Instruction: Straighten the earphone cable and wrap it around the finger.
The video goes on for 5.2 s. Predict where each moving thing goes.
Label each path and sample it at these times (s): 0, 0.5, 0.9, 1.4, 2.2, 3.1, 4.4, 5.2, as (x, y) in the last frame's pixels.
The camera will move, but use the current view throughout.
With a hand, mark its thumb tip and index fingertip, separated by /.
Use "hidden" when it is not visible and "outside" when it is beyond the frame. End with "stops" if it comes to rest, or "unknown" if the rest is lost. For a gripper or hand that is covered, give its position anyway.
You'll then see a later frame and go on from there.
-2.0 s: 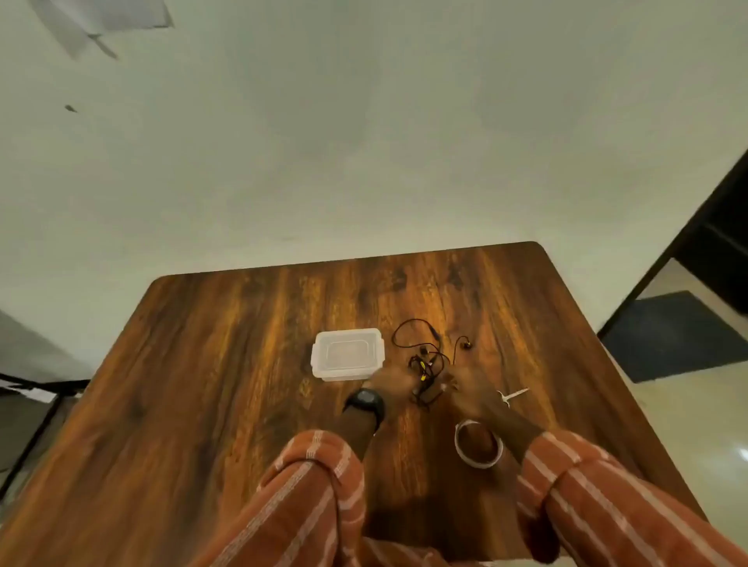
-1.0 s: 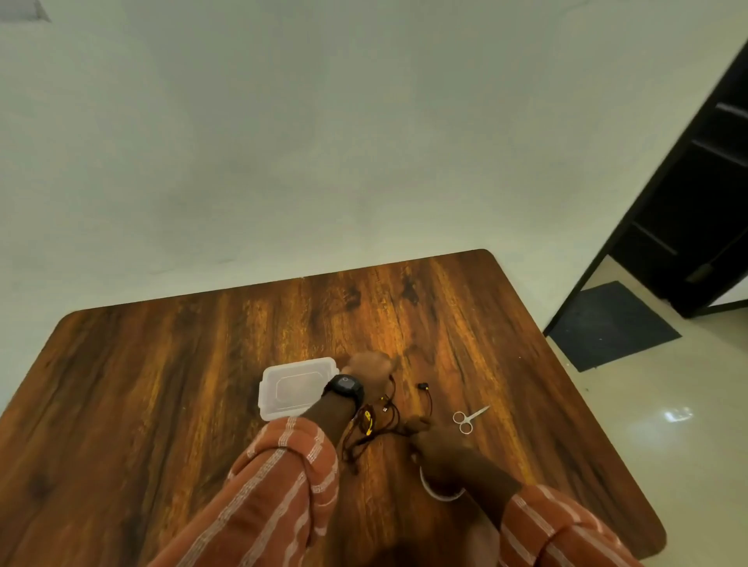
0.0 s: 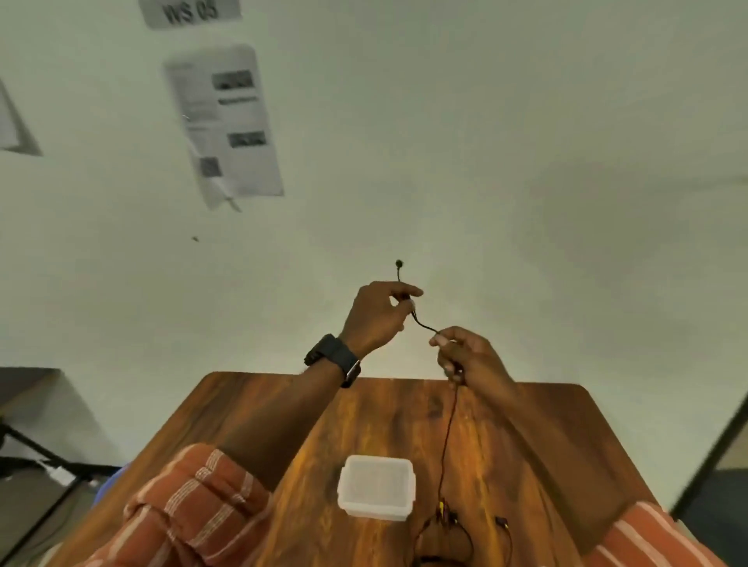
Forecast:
black earphones with yellow tag: (446, 444) (448, 411) (420, 413) (456, 409) (493, 329) (366, 261) (380, 208) (466, 287)
left hand: (412, 300)/(420, 294) (402, 279)/(411, 288) (384, 282)/(408, 287) (398, 279)/(416, 293) (415, 308)/(456, 335) outside outside (422, 232)/(460, 272)
right hand: (436, 342)/(429, 351) (397, 250)/(399, 272) (414, 247)/(413, 265) (443, 296)/(432, 312) (475, 265)/(462, 284) (474, 406)/(461, 417) (403, 432)/(436, 339) (452, 208)/(443, 227)

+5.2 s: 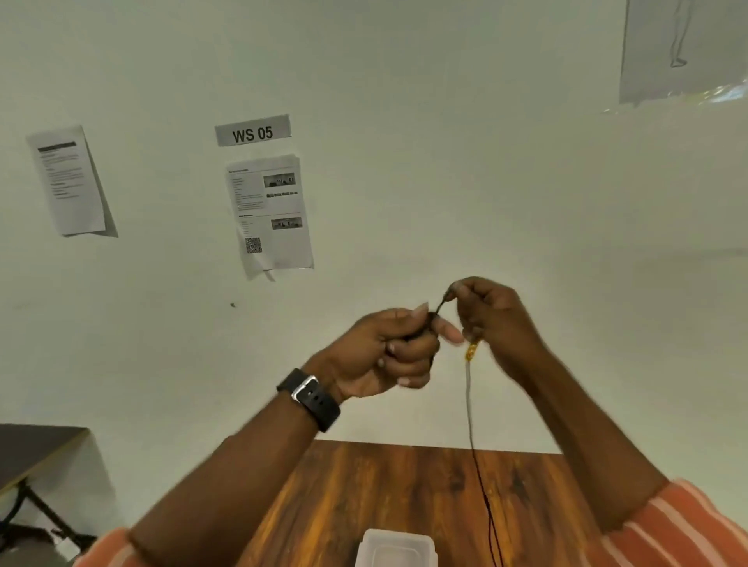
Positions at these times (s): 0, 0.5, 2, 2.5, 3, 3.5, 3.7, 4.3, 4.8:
black earphones with yellow tag: (470, 353) (438, 336) (418, 385) (413, 395) (424, 420) (445, 472) (438, 436) (406, 524) outside
left hand: (430, 309)/(462, 341) (392, 299)/(403, 324) (419, 366)/(438, 394) (394, 334)/(426, 355) (412, 378)/(414, 410) (459, 430)/(443, 467) (440, 407)/(430, 441) (404, 503)/(409, 519) outside
right hand: (456, 287)/(449, 302) (483, 328)/(472, 352) (477, 347)/(467, 367) (420, 414)/(408, 422) (453, 400)/(424, 401) (453, 396)/(422, 410) (438, 428)/(410, 438) (417, 510)/(401, 520) outside

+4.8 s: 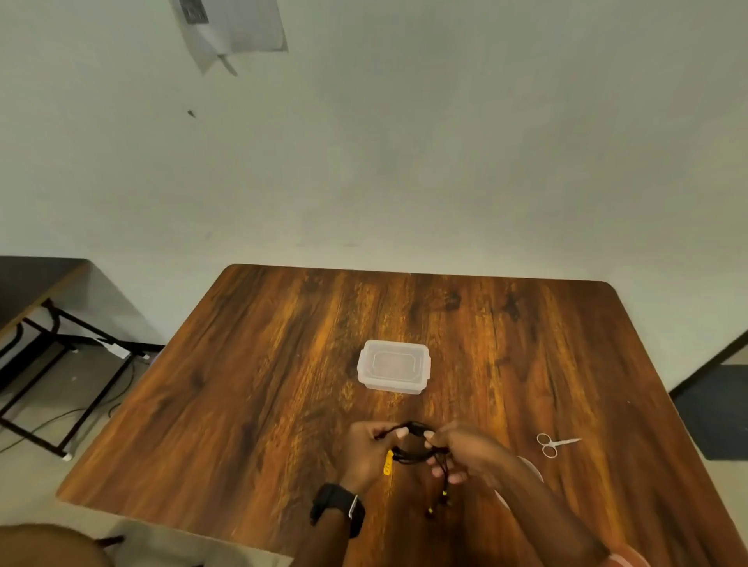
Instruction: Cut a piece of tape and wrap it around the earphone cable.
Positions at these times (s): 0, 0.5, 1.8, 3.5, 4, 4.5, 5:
black earphones with yellow tag: (411, 444) (417, 427) (428, 447) stops
roll of white tape: (521, 479) (521, 479) (451, 403) (432, 352) (410, 335) (408, 341) (413, 341)
small silver scissors: (554, 444) (554, 444) (554, 444) (548, 443) (510, 342) (492, 350) (488, 340)
left hand: (403, 432)/(409, 429) (403, 421)/(406, 419) (445, 400)/(449, 375) (418, 310)/(422, 309) (398, 285)/(401, 284) (399, 290)/(402, 291) (401, 283)/(406, 283)
right hand: (431, 437)/(426, 450) (423, 431)/(425, 431) (465, 441)/(455, 424) (534, 458)/(540, 459) (500, 366)/(493, 362) (498, 362)/(494, 361) (475, 365)/(472, 347)

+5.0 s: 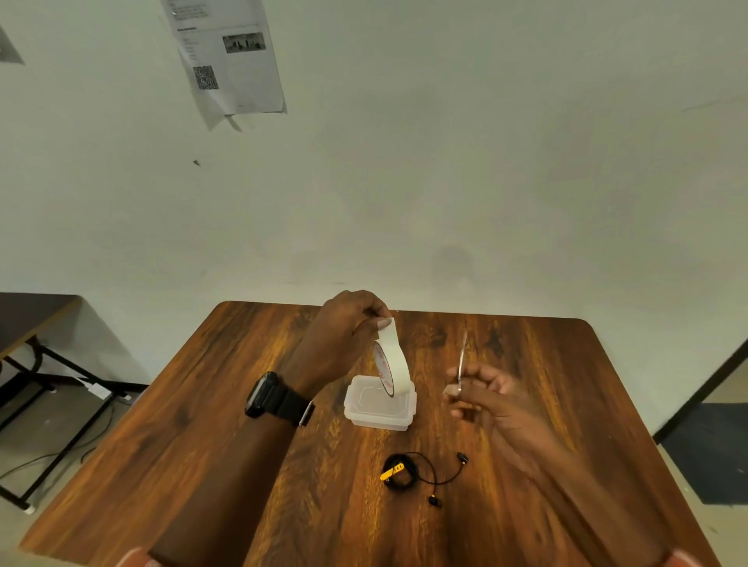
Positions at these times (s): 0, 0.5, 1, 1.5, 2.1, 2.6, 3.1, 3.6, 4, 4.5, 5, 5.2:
black earphones with yellow tag: (401, 472) (401, 472) (401, 472) (401, 472) (401, 472) (401, 472) (401, 472) (401, 472) (401, 472) (406, 467) (412, 464) (415, 461)
roll of white tape: (392, 368) (395, 376) (374, 368) (405, 397) (420, 460) (441, 475) (480, 488) (522, 472) stops
small silver scissors: (460, 368) (423, 352) (410, 348) (425, 413) (515, 500) (517, 508) (518, 515) (520, 523) stops
cut piece of white tape: hidden hidden (387, 322) (381, 361) (409, 426) (428, 438) (405, 426) (411, 445) (425, 456) (483, 518) (494, 536) (471, 510)
left hand: (382, 315)/(386, 316) (393, 316)/(398, 318) (379, 301)/(384, 305) (363, 357)/(368, 354) (397, 423)/(400, 415) (413, 433)/(417, 429) (395, 424)/(397, 419) (403, 452)/(413, 446) (423, 454)/(424, 452) (403, 512)/(402, 488) (398, 483)/(394, 478) (408, 467)/(411, 454)
right hand: (450, 392)/(448, 376) (431, 376)/(432, 353) (423, 373)/(423, 363) (419, 424)/(404, 419) (514, 525)/(523, 503) (441, 479)/(433, 453) (498, 492)/(493, 482) (486, 460)/(482, 473) (429, 461)/(425, 454) (478, 518)/(478, 520) (491, 536)/(489, 539) (472, 516)/(476, 516)

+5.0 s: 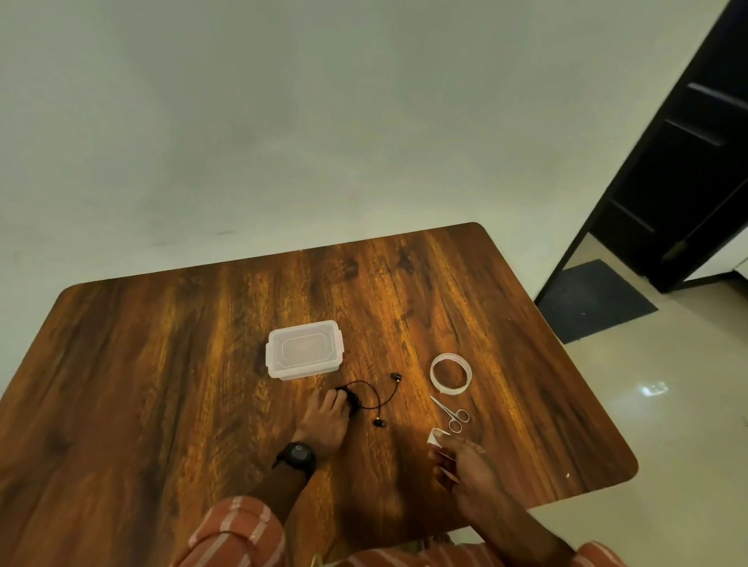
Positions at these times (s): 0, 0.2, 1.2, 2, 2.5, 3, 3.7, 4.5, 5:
black earphones with yellow tag: (351, 401) (354, 398) (392, 383) (386, 360) (368, 364) (371, 348) (345, 349) (320, 307) (316, 262)
cut piece of white tape: (437, 437) (414, 424) (383, 373) (378, 348) (368, 352) (360, 339) (342, 334) (321, 283) (331, 243)
left hand: (341, 421)/(336, 418) (348, 405)/(348, 391) (371, 390)/(366, 376) (369, 351)/(369, 353) (361, 353)/(359, 350) (356, 337)/(363, 343) (343, 333)/(333, 319) (296, 291)/(298, 294) (304, 386)/(300, 333)
right hand: (435, 439)/(434, 441) (416, 428)/(419, 427) (382, 383)/(380, 378) (379, 355)/(384, 352) (376, 347)/(367, 352) (373, 350)/(360, 342) (350, 339)/(345, 327) (332, 291)/(329, 285) (336, 251)/(338, 249)

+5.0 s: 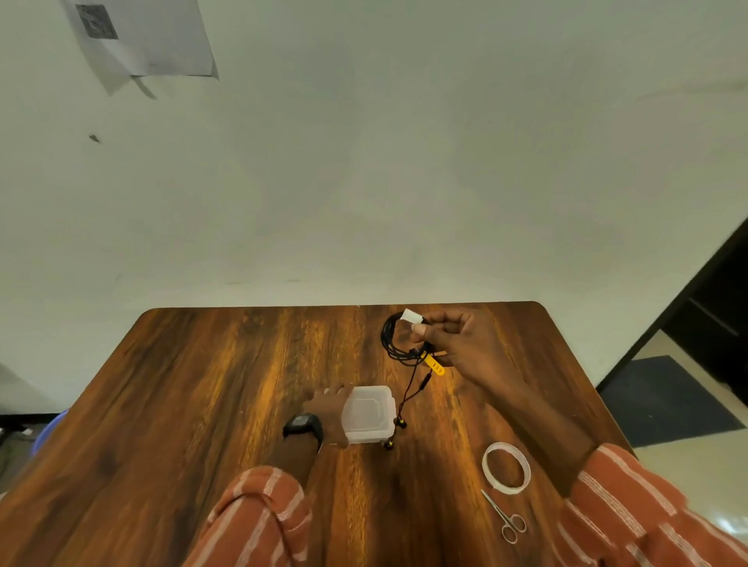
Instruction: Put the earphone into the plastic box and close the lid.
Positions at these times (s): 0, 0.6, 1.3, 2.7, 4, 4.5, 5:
black earphones with yellow tag: (406, 339) (382, 346) (368, 443) (381, 434) (386, 447) (378, 453) (378, 453)
roll of white tape: (506, 468) (506, 468) (506, 468) (506, 468) (506, 468) (500, 462) (378, 417)
cut piece of white tape: (413, 317) (390, 323) (368, 425) (384, 418) (397, 434) (398, 435) hidden
translucent plastic lid: (366, 413) (317, 410) (300, 441) (383, 429) (381, 443) stops
clear plastic box with red clips: (368, 422) (368, 422) (368, 422) (388, 434) (383, 453) (377, 455) (377, 455)
left hand: (351, 451)/(352, 392) (328, 421)/(316, 426) (319, 469)/(287, 441) (388, 464)/(357, 411) (363, 450)/(355, 441) (336, 456)/(348, 457) (338, 462)/(352, 457)
right hand: (417, 327)/(418, 324) (395, 336)/(397, 329) (373, 433)/(375, 431) (429, 439)/(428, 432) (414, 459)/(410, 449) (491, 491)/(492, 464) (387, 449)/(380, 437)

